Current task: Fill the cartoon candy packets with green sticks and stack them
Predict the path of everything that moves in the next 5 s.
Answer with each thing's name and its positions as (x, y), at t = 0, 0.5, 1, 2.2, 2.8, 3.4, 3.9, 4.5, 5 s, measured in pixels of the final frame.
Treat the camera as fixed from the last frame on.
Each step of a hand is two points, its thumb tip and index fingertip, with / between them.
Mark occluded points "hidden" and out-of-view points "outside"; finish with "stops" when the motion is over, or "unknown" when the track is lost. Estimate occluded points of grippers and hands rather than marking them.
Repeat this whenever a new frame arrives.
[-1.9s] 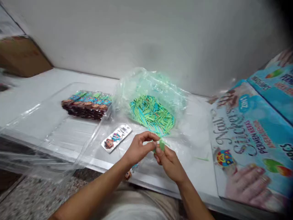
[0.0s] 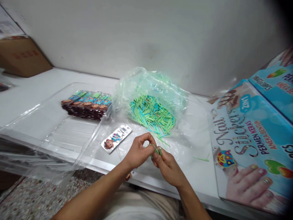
cartoon candy packet: (131, 172) (131, 172) (133, 162) (133, 162) (137, 147) (141, 157) (140, 164) (142, 160) (137, 149)
bunch of green sticks: (157, 151) (155, 153) (162, 139) (151, 147) (146, 154) (148, 151) (160, 143) (160, 146) (154, 147)
left hand: (155, 148)/(154, 148) (153, 152)/(154, 153) (136, 151)/(135, 146) (146, 157)/(140, 160) (145, 141)/(138, 144) (146, 140)/(147, 142) (153, 149)/(154, 153) (154, 146)/(150, 153) (146, 146)/(146, 150)
right hand: (154, 153)/(157, 162) (151, 156)/(152, 164) (166, 143)/(167, 145) (151, 151)/(154, 155) (149, 161)/(149, 165) (150, 158)/(149, 161) (155, 144)/(155, 149) (152, 145)/(148, 153) (156, 153)/(162, 157)

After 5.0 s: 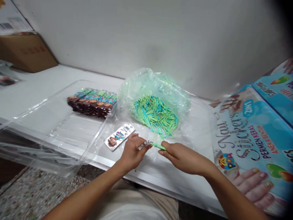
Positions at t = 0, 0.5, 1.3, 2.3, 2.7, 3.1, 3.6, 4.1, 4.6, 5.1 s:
cartoon candy packet: (143, 147) (151, 149) (142, 141) (87, 87) (87, 95) (85, 96) hidden hidden hidden hidden
bunch of green sticks: (158, 146) (155, 149) (139, 131) (88, 83) (95, 92) hidden hidden hidden hidden hidden
cartoon candy packet: hidden hidden hidden hidden hidden hidden (120, 136) (124, 136) (127, 141) (132, 146)
cartoon candy packet: hidden hidden hidden hidden hidden hidden hidden hidden (126, 143) (131, 149)
left hand: (150, 145)/(150, 149) (150, 150)/(153, 151) (148, 133)/(151, 132) (92, 83)/(82, 78) (96, 92)/(94, 87) (100, 94)/(98, 92) (99, 73)/(99, 74) (124, 129)/(127, 123) (132, 131)/(130, 132) (140, 136)/(137, 138)
right hand: (160, 152)/(166, 156) (157, 155)/(155, 142) (147, 144)/(145, 139) (147, 139)/(147, 134) (153, 140)/(153, 137) (145, 141)/(143, 141) (129, 129)/(134, 128) (138, 126)/(137, 129) (138, 130)/(144, 136) (141, 131)/(141, 133)

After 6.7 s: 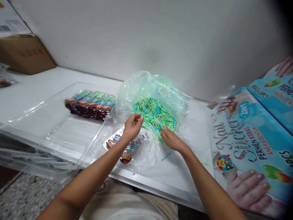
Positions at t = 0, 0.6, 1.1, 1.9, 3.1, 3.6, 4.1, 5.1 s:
cartoon candy packet: (131, 145) (131, 145) (131, 145) (131, 145) (131, 145) (131, 145) (131, 145) (140, 134)
bunch of green and blue sticks: (161, 129) (166, 134) (165, 140) (162, 141) (160, 146) (159, 146) (152, 146) (161, 129)
left hand: (143, 117)/(143, 116) (147, 120)/(155, 120) (154, 126)/(158, 128) (161, 142)/(159, 140) (161, 145)/(161, 144) (162, 146)/(159, 144) (138, 130)/(142, 131) (145, 122)/(147, 122)
right hand: (161, 132)/(161, 134) (170, 127)/(165, 132) (164, 138)/(158, 142) (159, 146)/(158, 153) (156, 150)/(156, 158) (157, 151)/(157, 159) (149, 151)/(151, 156) (159, 131)/(160, 135)

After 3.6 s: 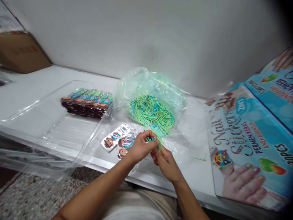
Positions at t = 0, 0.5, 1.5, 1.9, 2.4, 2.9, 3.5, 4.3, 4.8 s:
cartoon candy packet: (128, 142) (128, 142) (138, 131) (143, 136) (145, 133) (143, 133) (149, 137) (137, 146) (137, 139)
bunch of green and blue sticks: (157, 143) (150, 143) (159, 125) (160, 129) (157, 129) (157, 135) (153, 136) (135, 138) (134, 126)
left hand: (159, 142)/(157, 141) (136, 127)/(139, 128) (142, 119)/(145, 119) (147, 131)/(143, 134) (150, 138)/(150, 140) (147, 136)/(148, 137) (149, 141)/(152, 141) (135, 120)/(141, 113) (137, 129)/(140, 121)
right hand: (155, 147)/(155, 155) (147, 148)/(149, 152) (157, 128)/(158, 132) (157, 133)/(163, 139) (156, 135)/(158, 139) (157, 140)/(161, 145) (155, 144)/(150, 131) (138, 145)/(133, 145) (138, 142)/(136, 141)

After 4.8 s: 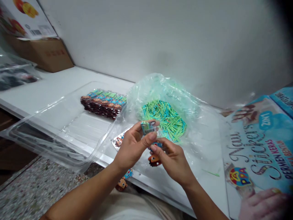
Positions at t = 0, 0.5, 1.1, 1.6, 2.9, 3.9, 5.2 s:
cartoon candy packet: (153, 144) (146, 146) (144, 143) (138, 128) (99, 98) hidden hidden
cartoon candy packet: (127, 174) (127, 174) (127, 174) (127, 174) (127, 174) (142, 161) (135, 157)
bunch of green and blue sticks: (149, 130) (144, 135) (146, 130) (140, 118) (105, 94) hidden hidden
left hand: (155, 133)/(156, 126) (144, 141)/(144, 140) (143, 134)/(141, 136) (137, 121)/(136, 122) (102, 97)/(104, 95) (144, 173)/(146, 146) (142, 144)/(141, 145)
right hand: (152, 146)/(149, 144) (146, 152)/(148, 150) (143, 148)/(141, 144) (139, 132)/(138, 130) (138, 167)/(134, 167) (147, 157)/(147, 163) (176, 155)/(173, 155)

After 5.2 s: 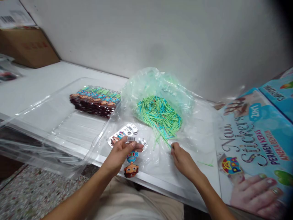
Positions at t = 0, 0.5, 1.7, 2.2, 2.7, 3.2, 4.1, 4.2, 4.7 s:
cartoon candy packet: (132, 156) (136, 157) (138, 148) (124, 143) stops
bunch of green and teal sticks: (168, 145) (164, 134) (165, 131) (158, 138) (158, 130) (156, 141) (161, 145) stops
left hand: (138, 142)/(137, 143) (145, 145)/(142, 147) (138, 134)/(137, 127) (157, 129)/(161, 125) (135, 132)/(141, 129) (144, 121)/(151, 121) (158, 138)/(157, 141) (156, 137)/(155, 141) (157, 139)/(158, 141)
right hand: (173, 150)/(170, 150) (164, 137)/(165, 139) (165, 134)/(165, 136) (154, 143)/(154, 147) (158, 134)/(158, 134) (158, 146)/(156, 145) (155, 144)/(151, 153) (154, 144)/(150, 153) (154, 146)/(153, 156)

